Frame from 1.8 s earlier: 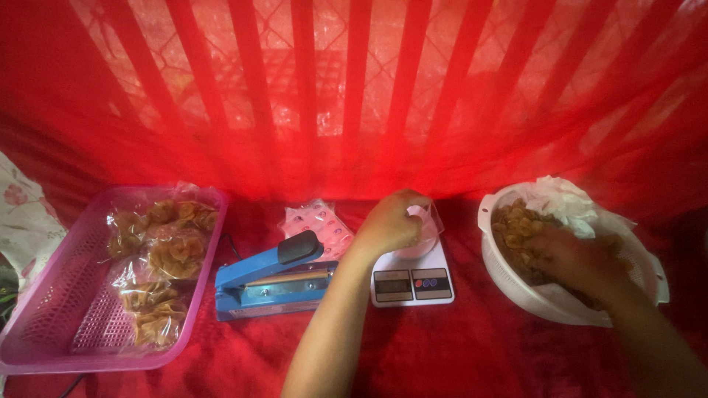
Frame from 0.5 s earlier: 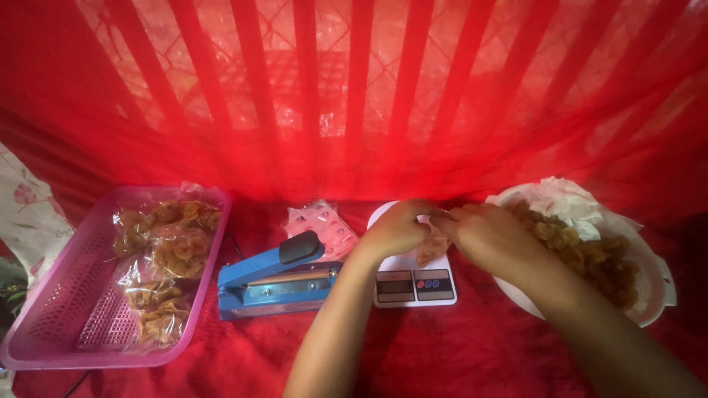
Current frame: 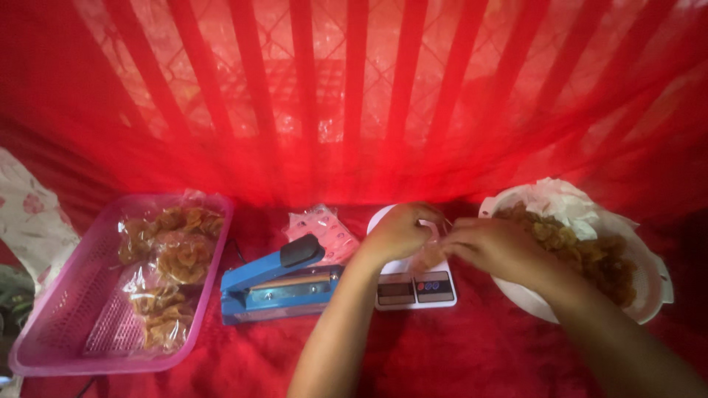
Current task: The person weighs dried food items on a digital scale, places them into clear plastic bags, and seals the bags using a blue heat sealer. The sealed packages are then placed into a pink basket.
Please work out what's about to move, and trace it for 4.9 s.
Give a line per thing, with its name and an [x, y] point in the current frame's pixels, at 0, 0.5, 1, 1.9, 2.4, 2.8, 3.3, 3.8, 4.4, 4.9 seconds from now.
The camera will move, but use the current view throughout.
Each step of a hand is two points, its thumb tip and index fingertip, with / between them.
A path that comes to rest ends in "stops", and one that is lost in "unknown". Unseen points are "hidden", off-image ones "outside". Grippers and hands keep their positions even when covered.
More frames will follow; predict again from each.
clear plastic bag: [429, 250] [422, 229] stops
crumpled white paper towel: [562, 205] [562, 205] [562, 205] [562, 205] [553, 206] [555, 227] [551, 236] [552, 237] [533, 233] [543, 236]
left hand: [424, 233]/[442, 225] [408, 226]/[427, 216] [411, 227]/[428, 216] [414, 230]/[432, 219] [418, 228]/[432, 213] [422, 228]/[433, 213] [418, 228]/[432, 214] stops
right hand: [449, 252]/[444, 247] [559, 300]/[560, 282] [539, 245]/[530, 227] [560, 257]/[561, 250] [543, 206]/[547, 193] [541, 240]/[551, 233] [558, 251]/[560, 237] [563, 255]/[559, 242] [548, 266]/[537, 255] [553, 255]/[544, 244]

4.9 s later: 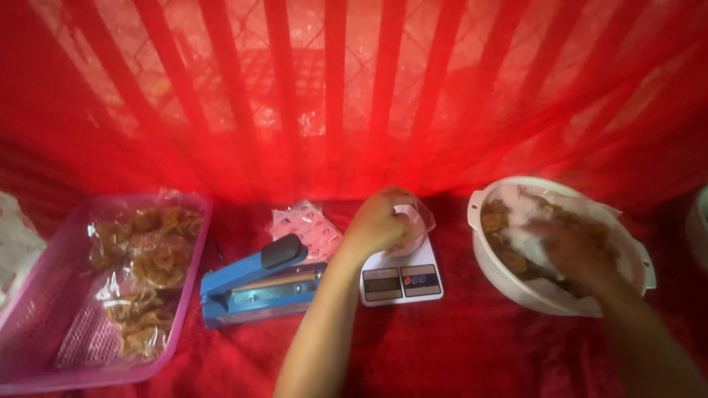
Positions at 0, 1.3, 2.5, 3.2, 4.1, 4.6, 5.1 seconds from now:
crumpled white paper towel: [529, 227] [550, 217] [560, 221] [571, 218] [583, 219] [584, 249] [584, 249]
right hand: [539, 245]/[530, 234] [563, 221]/[557, 211] [540, 252]/[533, 242] [570, 239]/[563, 226] [600, 234]/[592, 222] [522, 217]/[509, 206] [521, 204]/[519, 197]

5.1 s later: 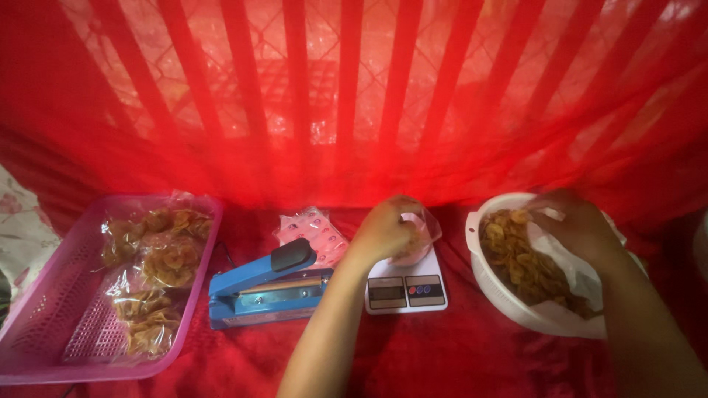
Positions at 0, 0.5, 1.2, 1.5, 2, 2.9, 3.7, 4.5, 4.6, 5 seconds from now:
dried banana chip: hidden hidden hidden hidden hidden [542, 225] [422, 228] hidden hidden hidden
left hand: [415, 228]/[425, 212] [413, 222]/[432, 207] [414, 219]/[420, 207] [413, 227]/[427, 213] [419, 231]/[433, 215] [408, 224]/[425, 205] [419, 228]/[430, 212] [402, 220]/[420, 202] [405, 220]/[422, 204] [412, 226]/[428, 207]
right hand: [529, 215]/[527, 208] [444, 216]/[434, 204] [557, 266]/[549, 259] [556, 240]/[556, 229] [441, 225]/[434, 214] [551, 227]/[546, 224] [430, 223]/[421, 212] [527, 231]/[522, 232] [528, 224]/[525, 225] [529, 216]/[526, 210]

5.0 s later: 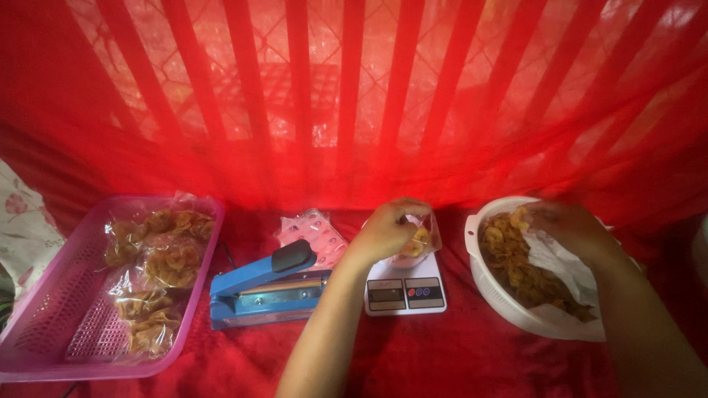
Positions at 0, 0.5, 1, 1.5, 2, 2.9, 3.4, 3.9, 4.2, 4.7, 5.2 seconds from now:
clear plastic bag: [418, 240] [421, 241] [408, 226] [408, 241] [414, 241] [415, 239] [419, 242] [425, 240] [430, 247] [414, 238] [416, 241]
dried banana chip: [519, 218] [434, 220] hidden hidden hidden hidden hidden hidden hidden hidden hidden
left hand: [413, 229]/[429, 210] [425, 227]/[439, 214] [395, 217]/[414, 199] [404, 223]/[422, 211] [414, 249]/[410, 240] [398, 240]/[413, 238] [411, 244]/[404, 236] [412, 227]/[421, 215] [423, 238]/[438, 231] [416, 228]/[427, 218] [407, 243]/[417, 239]
right hand: [529, 220]/[526, 215] [446, 225]/[438, 215] [438, 231]/[419, 212] [424, 238]/[417, 235] [426, 255]/[417, 251] [520, 225]/[515, 211] [536, 249]/[528, 248] [496, 229]/[497, 228] [487, 226]/[484, 221] [433, 234]/[425, 221] [486, 221]/[485, 209]

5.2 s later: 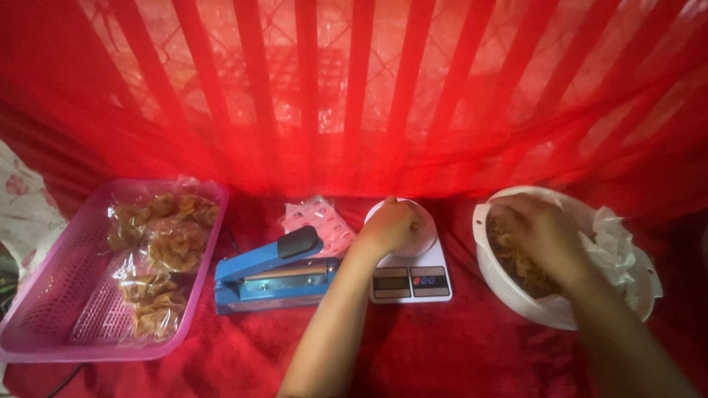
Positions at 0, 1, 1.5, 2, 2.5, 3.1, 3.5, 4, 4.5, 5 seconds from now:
crumpled white paper towel: [606, 242] [572, 233] [559, 235] [566, 226] [537, 243] [550, 241] [570, 235] [609, 247] stops
right hand: [496, 212]/[494, 200] [571, 229]/[574, 212] [565, 237]/[564, 219] [575, 239]/[572, 220] [533, 246]/[524, 226] [564, 249]/[555, 231] [582, 243]/[571, 227] [502, 234]/[503, 228] [533, 225]/[530, 223] [554, 231]/[556, 228]

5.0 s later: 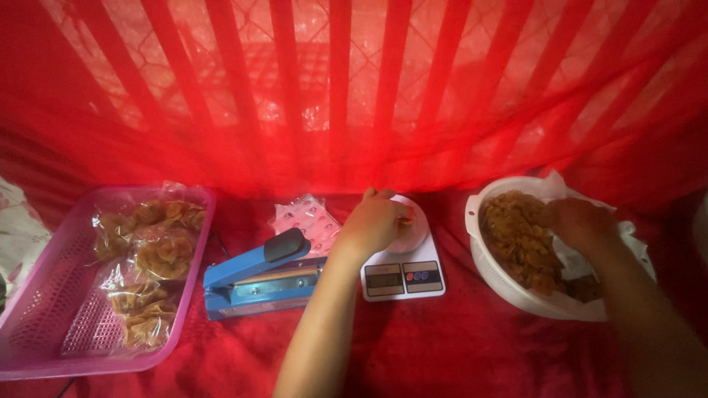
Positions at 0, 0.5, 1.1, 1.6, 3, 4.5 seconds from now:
left hand: [401, 223]/[411, 219] [394, 227]/[410, 217] [395, 227]/[398, 223] [413, 220]/[403, 221] [405, 213]/[423, 203] [404, 219]/[418, 199]
right hand: [543, 220]/[545, 216] [523, 211]/[529, 208] [412, 235]/[409, 223] [504, 207]/[506, 202] [433, 207]/[426, 193] [543, 207]/[530, 206]

